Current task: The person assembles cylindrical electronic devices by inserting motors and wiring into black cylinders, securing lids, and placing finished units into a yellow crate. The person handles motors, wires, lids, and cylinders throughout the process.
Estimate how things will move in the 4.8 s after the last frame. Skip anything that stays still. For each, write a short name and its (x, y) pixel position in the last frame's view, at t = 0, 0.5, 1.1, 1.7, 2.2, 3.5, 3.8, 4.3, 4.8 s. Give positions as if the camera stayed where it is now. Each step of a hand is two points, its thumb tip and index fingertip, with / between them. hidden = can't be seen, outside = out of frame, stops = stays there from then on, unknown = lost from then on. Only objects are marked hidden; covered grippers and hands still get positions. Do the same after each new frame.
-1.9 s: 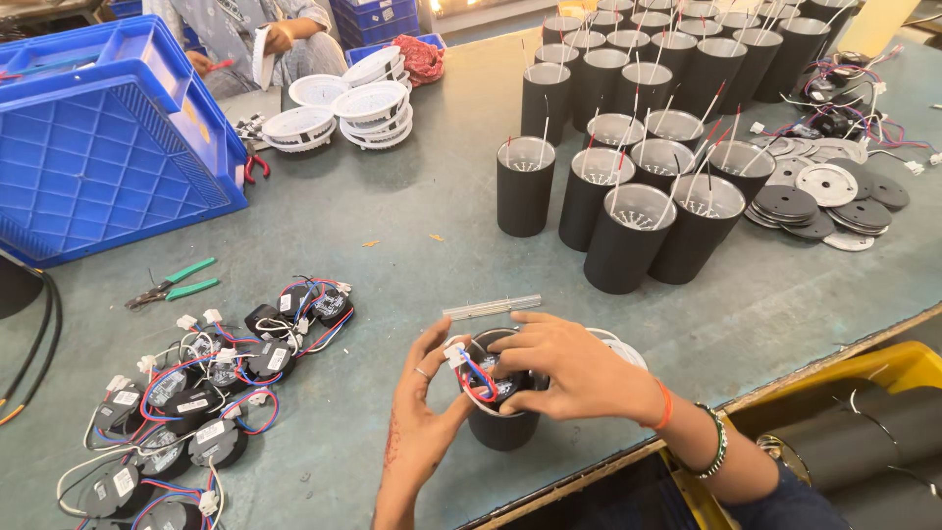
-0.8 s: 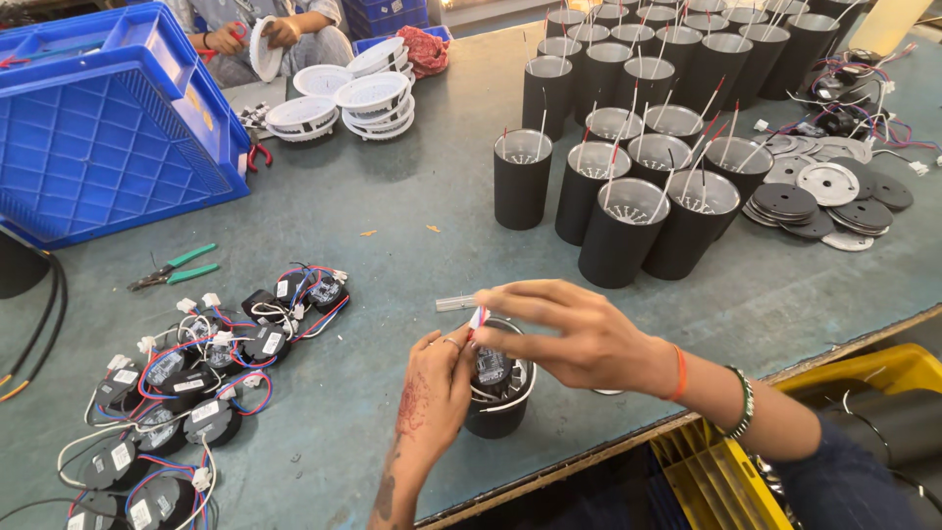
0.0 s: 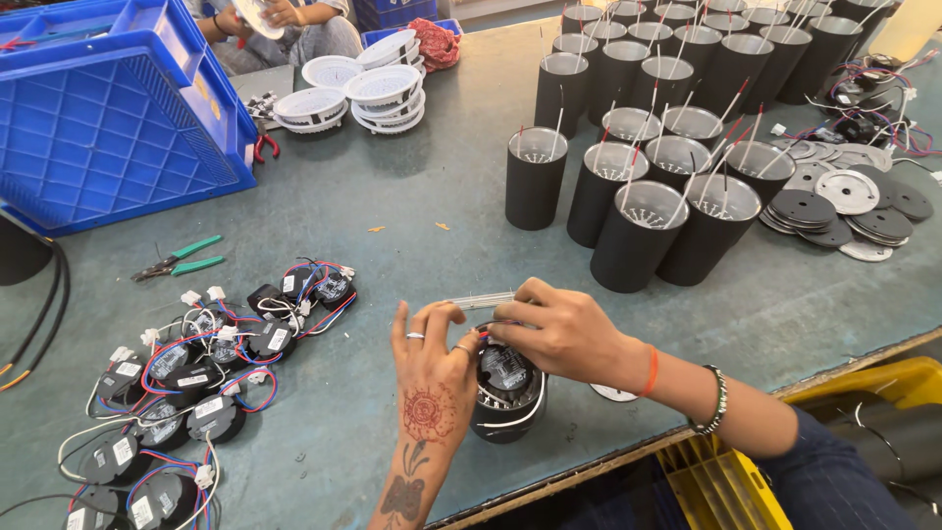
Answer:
black cylinder housing: (505, 403) (496, 393) (498, 390) (502, 382) (500, 369) (510, 407) (505, 401) (496, 402) (494, 410)
left hand: (473, 348)/(478, 329) (474, 348)/(474, 339) (473, 349)/(473, 348) (469, 358)/(476, 344) (476, 350)/(478, 345) (480, 376)/(490, 354) (474, 378)/(483, 368) (472, 375)/(474, 357) (466, 381)/(475, 349)
right hand: (507, 342)/(491, 330) (496, 337)/(495, 330) (505, 342)/(496, 335) (516, 354)/(501, 334) (511, 348)/(505, 333) (516, 346)/(509, 334) (521, 397)/(499, 362) (521, 390)/(485, 358) (521, 393)/(510, 367)

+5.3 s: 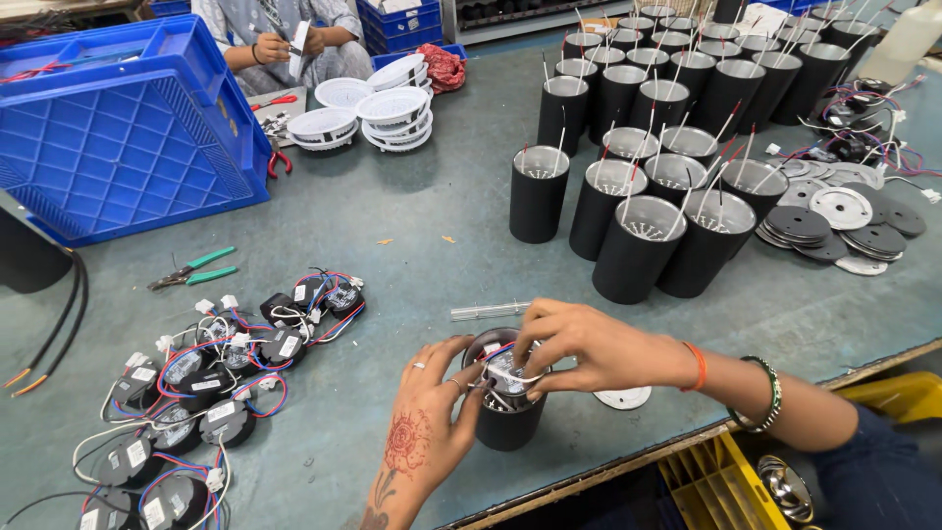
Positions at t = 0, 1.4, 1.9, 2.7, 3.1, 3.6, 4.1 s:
black cylinder housing: (505, 408) (535, 357) (528, 354) (491, 387) (491, 387) (518, 400) (505, 411)
round black motor with wires: (506, 370) (531, 360) (518, 352) (509, 364) (503, 369) hidden hidden
round black lid with pale underside: (623, 393) (616, 356) (605, 363) (556, 329) (544, 361) (530, 378) (524, 382)
left hand: (479, 391)/(485, 362) (534, 328)/(544, 308) (544, 326)/(548, 313) (545, 340)/(538, 314) (496, 382)/(472, 310) (530, 382)/(535, 374) (501, 379)/(494, 362)
right hand: (537, 399)/(525, 378) (615, 389)/(621, 348) (614, 400)/(587, 330) (577, 380)/(544, 282) (566, 424)/(539, 281) (545, 440)/(513, 293) (551, 424)/(499, 337)

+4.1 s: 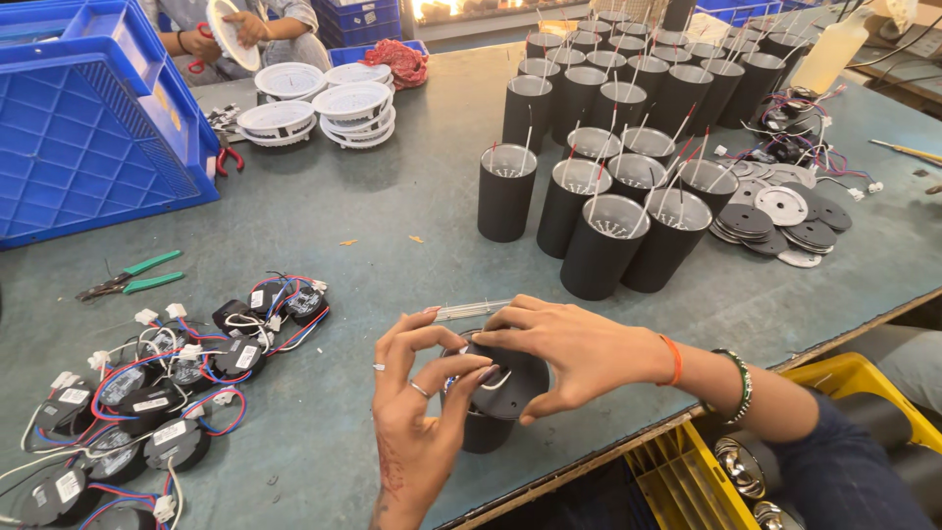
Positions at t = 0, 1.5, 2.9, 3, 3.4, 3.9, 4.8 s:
black cylinder housing: (487, 412) (462, 410) stops
round black lid with pale underside: (505, 381) (454, 379) stops
left hand: (481, 380)/(474, 363) (498, 439)/(434, 362) stops
right hand: (532, 422)/(476, 337) (487, 411)/(419, 363) (504, 411)/(416, 373) (500, 410)/(414, 374) (500, 409)/(414, 373) (472, 421)/(438, 347) (480, 417)/(417, 368)

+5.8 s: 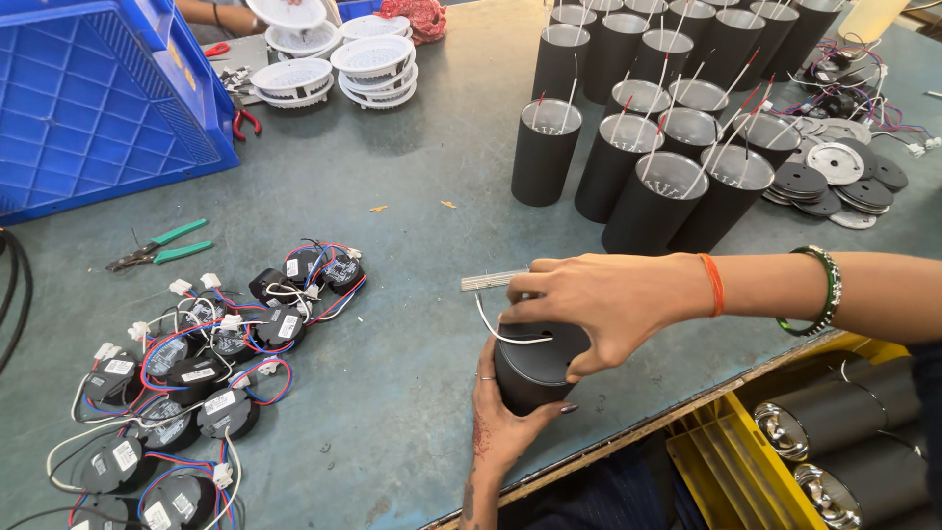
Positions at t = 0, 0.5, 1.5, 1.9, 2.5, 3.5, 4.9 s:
black cylinder housing: (533, 375) (534, 375) (536, 373) (540, 375) (556, 354) (541, 352) (531, 369)
round black lid with pale underside: (542, 343) (543, 341) (548, 343) (553, 344) (558, 330) (544, 332) (540, 339)
clear plastic bar tool: (506, 278) (506, 278) (506, 278) (506, 278) (506, 278) (552, 250) (542, 329)
left hand: (571, 406)/(497, 331) (572, 405)/(498, 329) (569, 406)/(499, 330) (569, 409)/(506, 334) (513, 327)/(519, 300) (572, 392)/(500, 331) (572, 402)/(492, 332)
right hand: (581, 377)/(506, 320) (582, 384)/(506, 314) (584, 383)/(523, 305) (559, 385)/(539, 305) (571, 389)/(586, 336) (588, 265)/(568, 245) (577, 379)/(549, 323)

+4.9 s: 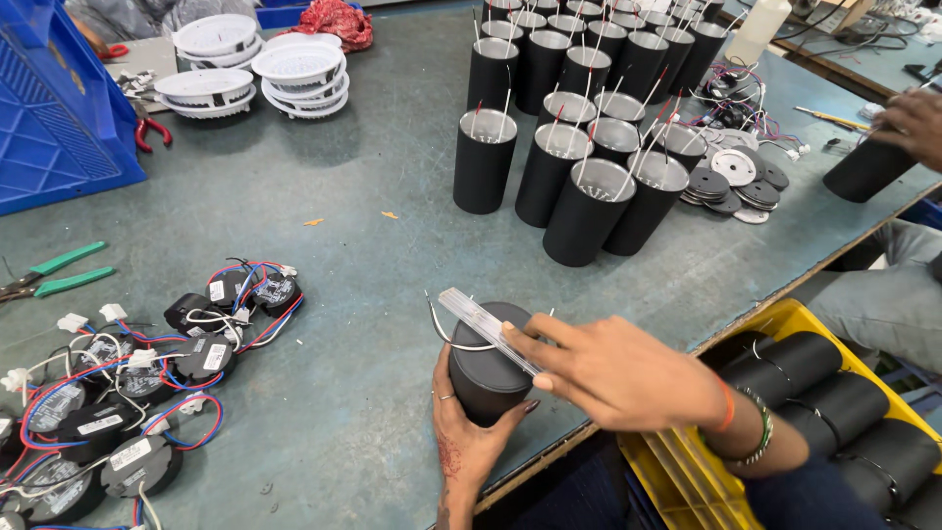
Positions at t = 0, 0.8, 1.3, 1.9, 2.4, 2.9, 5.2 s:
black cylinder housing: (490, 375) (493, 376) (497, 375) (499, 370) (497, 375) (505, 365) outside
round black lid with pale underside: (497, 344) (502, 347) (506, 347) (507, 343) (502, 349) (505, 343) outside
clear plastic bar tool: (497, 334) (514, 346) (505, 339) (495, 348) (494, 307) (561, 336) hidden
left hand: (532, 405)/(447, 342) (533, 403)/(450, 341) (533, 402)/(452, 342) (533, 405)/(452, 342) (534, 406)/(453, 343) (437, 410)/(395, 368) unknown
right hand: (539, 380)/(506, 328) (566, 372)/(503, 359) (479, 340)/(458, 307) (531, 333)/(530, 303) (510, 317)/(557, 311) (559, 359)/(536, 284) outside

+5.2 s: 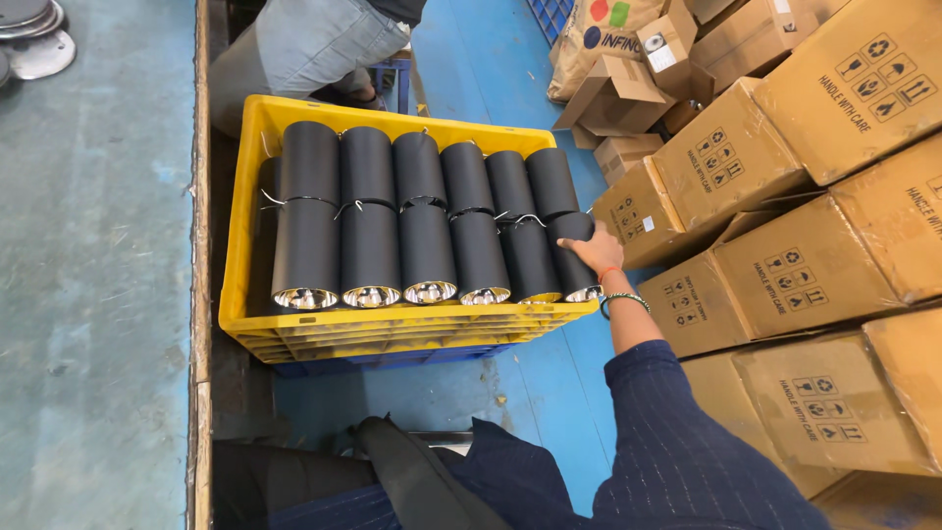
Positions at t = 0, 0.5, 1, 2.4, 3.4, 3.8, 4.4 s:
black cylinder housing: (575, 256) (580, 256) (553, 228) outside stops
round black lid with pale underside: (568, 218) (572, 216) (537, 187) outside hidden hidden hidden
right hand: (552, 239)/(595, 212) (558, 242)/(592, 211) (532, 229)/(578, 170) outside outside outside outside

